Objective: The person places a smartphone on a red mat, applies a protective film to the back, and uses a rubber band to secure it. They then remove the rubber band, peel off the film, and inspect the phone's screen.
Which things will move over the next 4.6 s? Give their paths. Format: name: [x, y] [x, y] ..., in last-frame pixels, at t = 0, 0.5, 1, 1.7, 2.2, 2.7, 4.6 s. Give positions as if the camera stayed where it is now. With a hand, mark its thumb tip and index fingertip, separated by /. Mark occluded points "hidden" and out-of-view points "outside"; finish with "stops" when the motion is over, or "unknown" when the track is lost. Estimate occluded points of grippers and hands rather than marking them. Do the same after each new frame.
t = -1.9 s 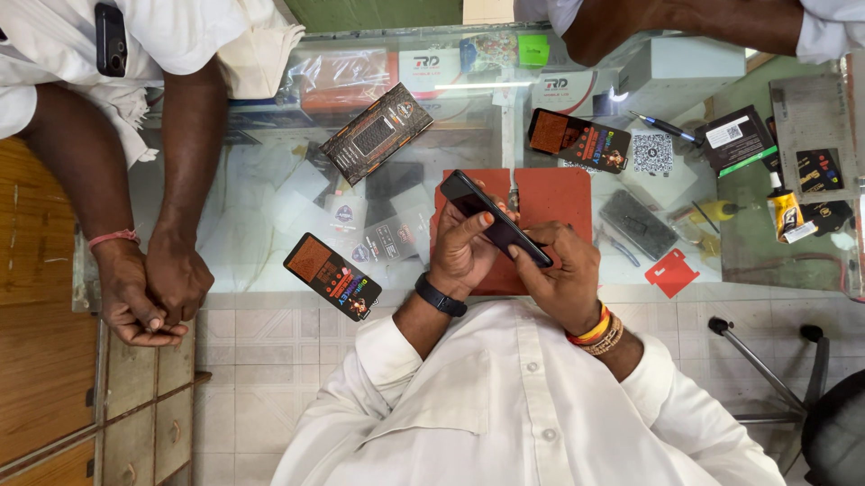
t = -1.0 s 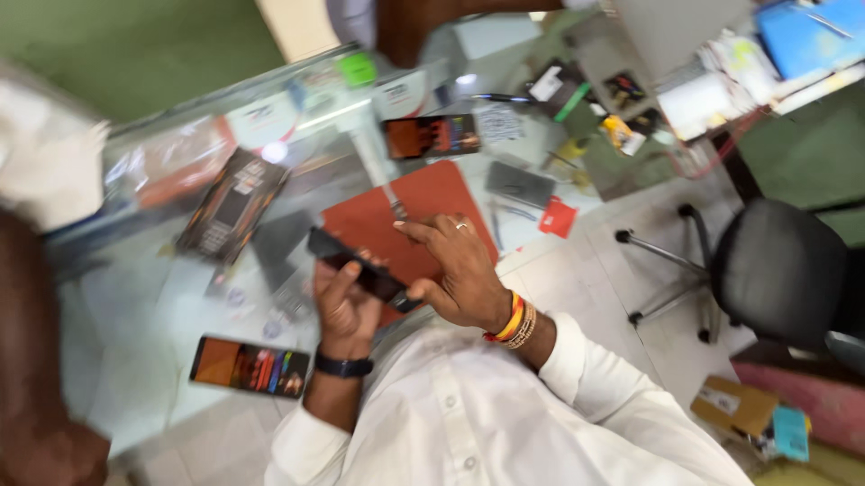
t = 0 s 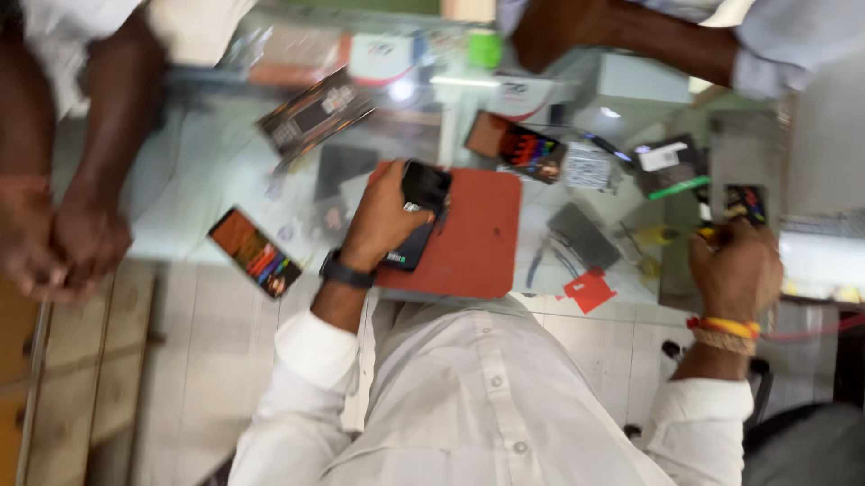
black Oppo smartphone: [416, 216] [405, 210] [399, 213] [399, 213] [399, 213] [399, 213] [351, 208]
yellow glue tube: [707, 232] [595, 239] [502, 258] [495, 238] [513, 255] [514, 250] [636, 232]
left hand: [428, 215]/[415, 173] [420, 209]/[394, 172] [430, 216]/[395, 184] [492, 262]/[503, 258] [509, 273]/[518, 261] [483, 264]/[475, 238] [359, 197]/[319, 175]
right hand: [696, 237]/[720, 233] [589, 235]/[615, 226] [513, 266]/[523, 238] [496, 266]/[502, 253] [504, 281]/[509, 275] [515, 276]/[519, 269] outside

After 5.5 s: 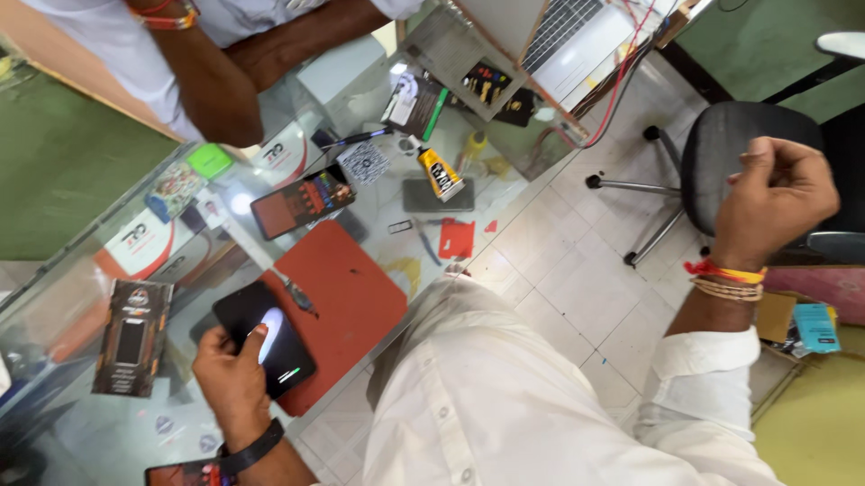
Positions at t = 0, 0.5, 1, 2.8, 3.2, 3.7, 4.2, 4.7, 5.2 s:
black Oppo smartphone: [265, 339] [289, 324] hidden [355, 380] [335, 329] [346, 344] [250, 412] [252, 356] [325, 299]
thin rubber band: hidden hidden hidden hidden outside [395, 207] [349, 238] [348, 229] [346, 249]
thin rubber band: hidden hidden hidden hidden outside [394, 209] [338, 235] stops
left hand: [261, 325]/[243, 322] [284, 322]/[262, 301] [353, 279]/[330, 262] [346, 372]/[312, 362] [337, 286]/[298, 276] [343, 341]/[303, 332] [258, 399]/[235, 393] [263, 343]/[238, 325] [327, 289]/[318, 256]
right hand: [764, 146]/[760, 150] [797, 143]/[761, 174] [698, 54]/[699, 57] unknown

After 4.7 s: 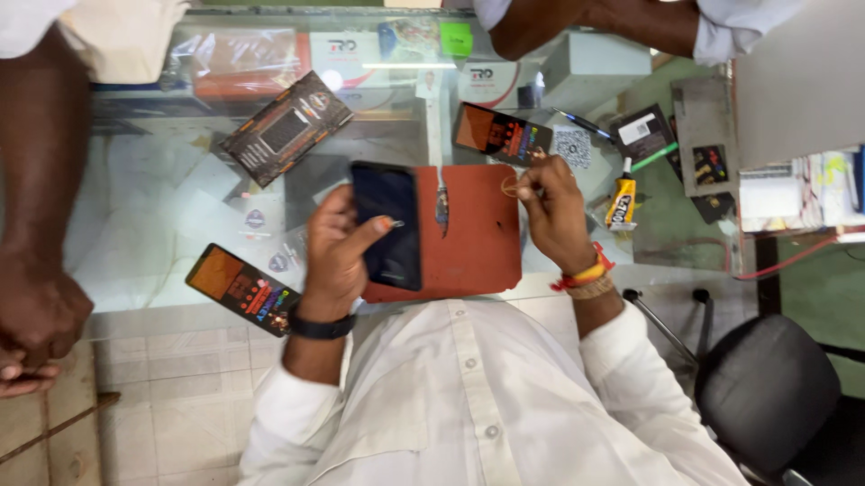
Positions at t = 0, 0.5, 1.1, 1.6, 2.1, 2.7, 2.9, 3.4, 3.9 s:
black Oppo smartphone: [387, 225] [471, 229] [435, 231] [450, 257] [453, 239] [445, 191] [454, 217] [466, 227] [427, 192]
thin rubber band: [512, 186] [504, 201] [492, 220] [476, 231] [479, 213] [464, 201] [504, 171] [510, 165] [474, 187]
left hand: [391, 221]/[380, 190] [471, 221]/[479, 188] [434, 226]/[445, 194] [451, 259]/[468, 235] [454, 240]/[467, 197] [444, 181]/[429, 145] [453, 211]/[451, 171] [462, 218]/[457, 172] [422, 180]/[401, 153]
right hand: [516, 190]/[518, 189] [496, 211]/[493, 205] [579, 213]/[561, 213] [501, 294]/[475, 220] [535, 225]/[508, 234] [487, 233]/[492, 236] [604, 156]/[589, 166] [608, 135]/[609, 104] [542, 210]/[523, 212]

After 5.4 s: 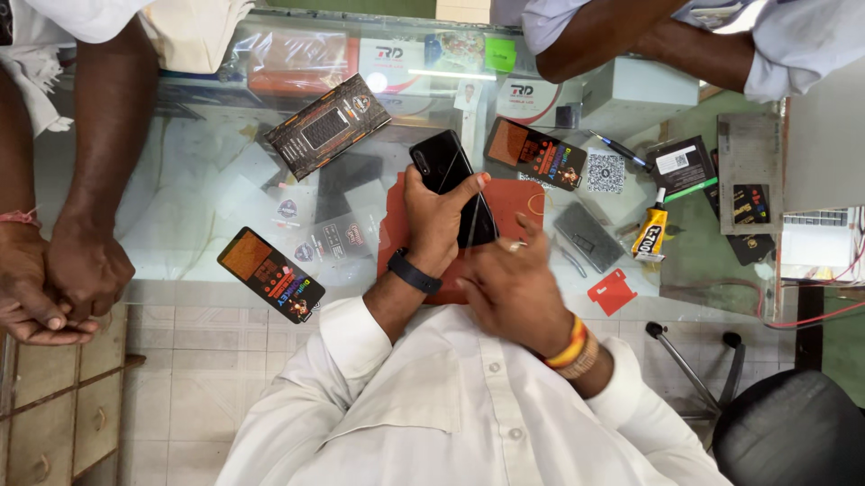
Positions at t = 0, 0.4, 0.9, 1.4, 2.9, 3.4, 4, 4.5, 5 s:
black Oppo smartphone: [454, 188] [473, 185] [460, 190] [443, 179] [413, 252] [416, 253] [422, 242] [420, 246] [483, 220]
thin rubber band: [462, 196] [484, 196] [469, 202] [433, 157] [416, 226] [418, 224] [427, 222] [429, 216] [488, 200]
thin rubber band: hidden hidden hidden hidden hidden hidden outside [518, 214] [521, 227]
thin rubber band: hidden hidden hidden hidden hidden hidden outside [502, 212] [507, 226]
left hand: [484, 175]/[447, 166] [478, 191]/[473, 161] [484, 190]/[466, 173] [479, 174]/[443, 157] [449, 261]/[403, 224] [450, 262]/[402, 224] [458, 257]/[414, 209] [449, 267]/[434, 209] [496, 224]/[508, 192]
right hand: [471, 276]/[474, 273] [473, 254]/[486, 244] [491, 256]/[504, 249] [486, 264]/[486, 228] unknown

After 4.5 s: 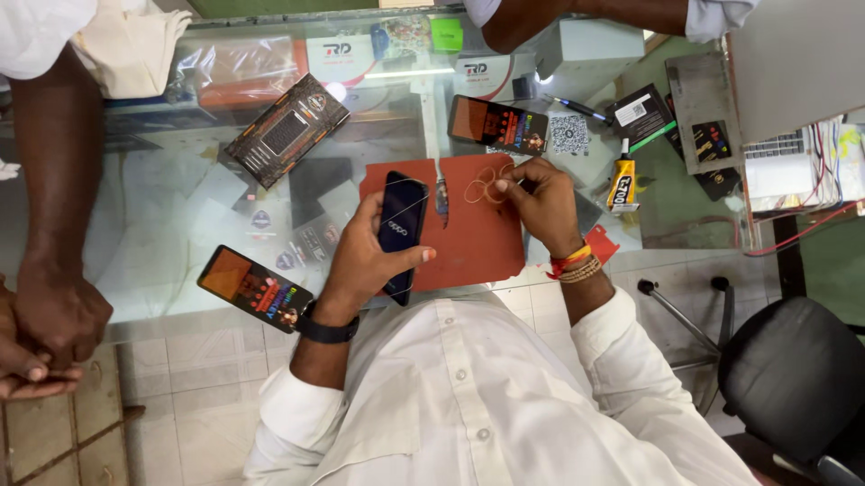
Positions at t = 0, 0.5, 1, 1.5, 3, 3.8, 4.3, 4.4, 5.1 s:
black Oppo smartphone: [400, 236] [458, 199] [455, 194] [454, 198] [459, 200] [489, 207] [485, 210] [485, 210] [470, 218]
thin rubber band: [404, 205] [460, 179] [455, 177] [455, 183] [466, 178] [500, 175] [494, 176] [494, 177] [473, 206]
thin rubber band: [492, 190] [498, 201] [493, 197] [502, 215] [520, 204] [507, 198] [499, 202] [502, 202] [488, 222]
thin rubber band: [476, 190] [484, 203] [484, 193] [476, 191] hidden [465, 151] stops
left hand: [432, 251]/[408, 198] [471, 200]/[478, 168] [471, 198]/[467, 165] [465, 199]/[462, 166] [487, 228]/[474, 168] [511, 234]/[476, 160] [507, 242]/[478, 175] [506, 243]/[478, 177] [496, 236]/[464, 181]
right hand: [500, 183]/[504, 180] [514, 196]/[510, 196] [509, 203]/[511, 204] [511, 206]/[511, 203] [593, 193]/[593, 223] [493, 249]/[517, 161] [510, 212]/[510, 198] [518, 204]/[517, 189] [524, 222]/[518, 216]

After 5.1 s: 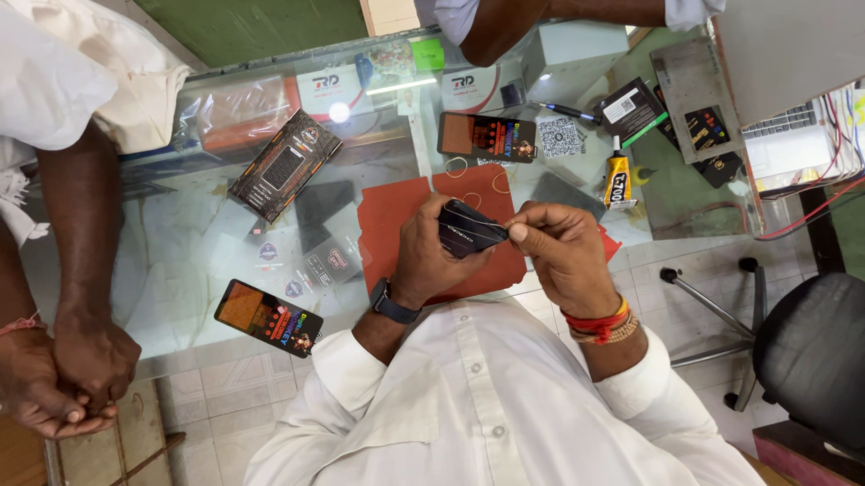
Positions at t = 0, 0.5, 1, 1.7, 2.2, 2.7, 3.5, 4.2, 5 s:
black Oppo smartphone: [466, 231] [480, 234] [480, 230] [487, 230] [477, 213] [478, 220] [472, 210] [488, 211] [447, 221]
thin rubber band: [469, 219] [486, 222] [487, 212] [491, 216] [477, 182] [477, 181] [482, 171] [494, 178] [449, 234]
thin rubber band: [484, 234] [494, 235] [499, 230] [501, 237] [480, 217] [489, 221] [488, 209] [495, 218] [442, 198]
left hand: [495, 245]/[456, 196] [486, 247]/[472, 199] [495, 254]/[473, 197] [500, 256]/[478, 195] [496, 238]/[461, 174] [502, 248]/[468, 177] [498, 238]/[470, 165] [509, 240]/[472, 165] [429, 208]/[466, 175]
right hand: [519, 230]/[513, 225] [516, 231]/[516, 229] [521, 218]/[514, 227] [525, 220]/[514, 219] [502, 266]/[533, 178] [504, 240]/[500, 207] [501, 231]/[504, 230] [478, 250]/[505, 168] [469, 296]/[483, 246]

